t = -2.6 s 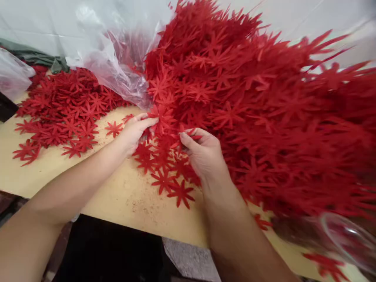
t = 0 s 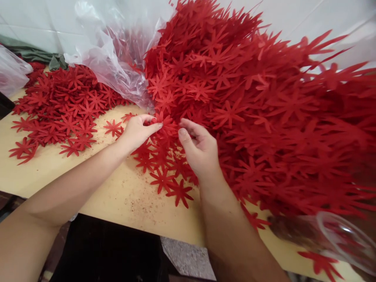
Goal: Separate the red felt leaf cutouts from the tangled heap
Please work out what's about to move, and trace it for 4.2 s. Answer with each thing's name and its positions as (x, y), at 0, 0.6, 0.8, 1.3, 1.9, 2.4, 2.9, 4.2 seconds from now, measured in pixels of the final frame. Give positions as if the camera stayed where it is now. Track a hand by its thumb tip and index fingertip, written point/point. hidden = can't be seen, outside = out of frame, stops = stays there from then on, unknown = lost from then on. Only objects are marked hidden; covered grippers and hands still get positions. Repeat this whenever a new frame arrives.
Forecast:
small stack of red felt leaf cutouts: (167, 127) (174, 131) (175, 132) (177, 130) (178, 131) (180, 132) (188, 132) (178, 135)
left hand: (163, 125)/(160, 127) (169, 132)/(167, 131) (170, 132)/(169, 132) (169, 130)/(169, 128) (173, 130)/(172, 128) (173, 132)/(171, 129) (155, 114)/(151, 119) (176, 133)/(171, 133)
right hand: (179, 130)/(180, 122) (171, 133)/(172, 137) (168, 136)/(172, 132) (170, 135)/(169, 139) (177, 131)/(175, 140) (174, 132)/(171, 141) (187, 127)/(187, 143) (181, 129)/(186, 146)

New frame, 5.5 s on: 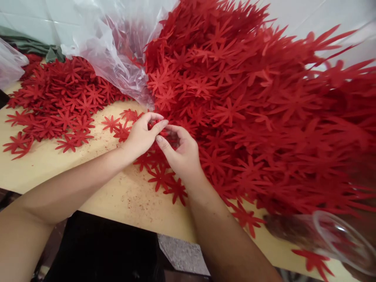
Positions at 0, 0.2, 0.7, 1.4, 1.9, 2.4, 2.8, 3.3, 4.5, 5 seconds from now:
small stack of red felt leaf cutouts: (161, 130) (168, 133) (177, 128) (180, 127) (195, 131) (177, 126) (186, 125) (176, 125) (181, 130) (170, 129)
left hand: (166, 122)/(165, 122) (170, 119)/(169, 122) (179, 128)/(176, 123) (175, 134)/(175, 129) (149, 112)/(149, 113) (170, 128)/(169, 125) (177, 131)/(176, 126) (168, 121)/(167, 125) (175, 138)/(175, 127) (167, 122)/(162, 126)
right hand: (156, 139)/(160, 130) (164, 135)/(165, 132) (174, 128)/(177, 135) (179, 126)/(183, 143) (190, 122)/(190, 135) (174, 128)/(173, 129) (181, 124)/(184, 144) (170, 132)/(171, 135) (179, 126)/(183, 139) (172, 132)/(176, 141)

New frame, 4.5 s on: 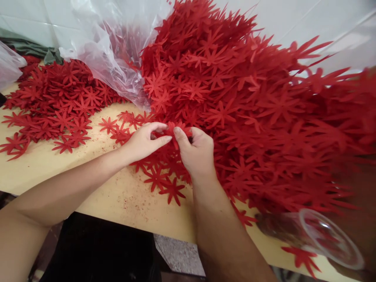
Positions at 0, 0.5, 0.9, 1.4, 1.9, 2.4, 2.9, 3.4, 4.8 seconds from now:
small stack of red felt leaf cutouts: (176, 132) (164, 131) (160, 123) (171, 133) (171, 134) (165, 130) (164, 129) (158, 122) (170, 131)
left hand: (170, 139)/(170, 129) (162, 124)/(157, 128) (155, 116)/(152, 120) (169, 128)/(167, 126) (167, 132)/(165, 132) (161, 126)/(160, 126) (158, 126)/(156, 127) (151, 120)/(149, 121) (172, 134)/(165, 131)
right hand: (173, 128)/(178, 141) (166, 134)/(171, 143) (176, 129)/(182, 120) (171, 128)/(172, 137) (173, 129)/(177, 143) (162, 134)/(162, 137) (162, 132)/(166, 142) (165, 130)/(163, 134) (171, 130)/(172, 134)

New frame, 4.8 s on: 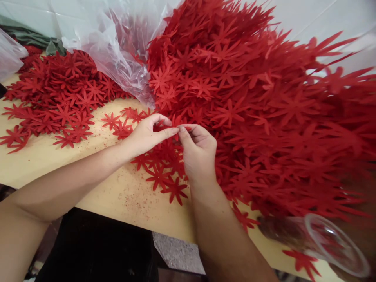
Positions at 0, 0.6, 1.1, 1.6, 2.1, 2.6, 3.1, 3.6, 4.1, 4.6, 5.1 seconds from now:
small stack of red felt leaf cutouts: (176, 128) (185, 127) (166, 128) (166, 126) (167, 128) (168, 131) (173, 131) (184, 127) (166, 134) (166, 132) (172, 134)
red felt leaf cutout: hidden hidden hidden hidden hidden hidden hidden hidden (168, 120) (169, 122) (144, 97)
left hand: (177, 131)/(170, 128) (166, 123)/(162, 125) (156, 122)/(164, 113) (166, 120)/(166, 126) (168, 123)/(160, 135) (170, 120)/(157, 140) (168, 126)/(159, 136) (173, 122)/(170, 129) (163, 115)/(162, 121) (165, 117)/(164, 123) (139, 95)/(144, 103)
right hand: (177, 127)/(177, 131) (189, 122)/(188, 133) (182, 126)/(182, 120) (169, 131)/(169, 124) (167, 130)/(165, 131) (163, 133)/(167, 133) (169, 131)/(175, 131) (183, 122)/(179, 144) (164, 133)/(164, 137) (157, 140)/(162, 135) (169, 131)/(171, 139)

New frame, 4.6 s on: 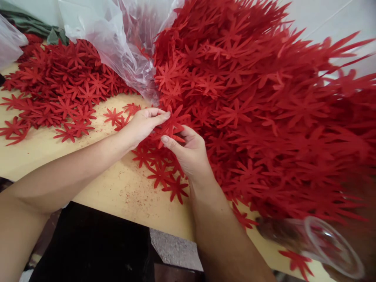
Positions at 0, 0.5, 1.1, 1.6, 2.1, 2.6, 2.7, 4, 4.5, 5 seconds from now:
small stack of red felt leaf cutouts: (171, 129) (177, 131) (180, 128) (182, 128) (195, 127) (193, 130) (194, 128) (184, 127) (190, 130) (187, 129)
red felt leaf cutout: (174, 119) (149, 92) hidden hidden hidden hidden hidden hidden hidden hidden
red felt leaf cutout: hidden hidden hidden (170, 115) (165, 102) (168, 109) (169, 110) hidden hidden hidden
red felt leaf cutout: hidden hidden hidden hidden hidden hidden hidden hidden (167, 103) (151, 92)
left hand: (170, 114)/(168, 119) (144, 90)/(149, 98) (172, 115)/(171, 122) (168, 114)/(164, 116) (158, 105)/(154, 108) (164, 111)/(161, 113) (165, 111)/(162, 115) (181, 124)/(173, 130) (158, 102)/(153, 109) (149, 90)/(146, 100)
right hand: (162, 137)/(166, 132) (175, 128)/(175, 137) (180, 124)/(177, 135) (180, 127)/(183, 140) (192, 123)/(194, 130) (183, 127)/(186, 125) (185, 125)/(186, 125) (183, 125)/(184, 141) (191, 123)/(189, 136) (189, 124)/(186, 137)

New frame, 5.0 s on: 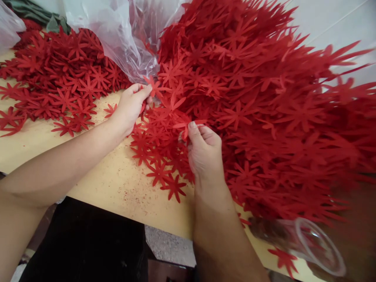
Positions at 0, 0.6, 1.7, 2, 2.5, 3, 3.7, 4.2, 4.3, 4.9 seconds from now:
small stack of red felt leaf cutouts: (189, 128) (187, 125) (178, 124) (184, 122) (190, 124) (182, 122) (195, 128) (186, 128) (184, 130) (189, 126)
left hand: (152, 86)/(149, 96) (185, 129)/(184, 124) (179, 120)/(174, 126) (180, 119)/(179, 119) (181, 120)/(178, 118) (174, 117)/(177, 117) (169, 118)/(168, 120) (178, 122)/(173, 126) (180, 120)/(175, 125) (184, 125)/(175, 130)
right hand: (192, 122)/(187, 135) (191, 124)/(180, 131) (177, 127)/(178, 125) (184, 124)/(185, 127) (189, 121)/(186, 137) (178, 125)/(176, 135) (202, 122)/(196, 125) (183, 125)/(185, 131) (183, 125)/(183, 130) (188, 124)/(189, 125)

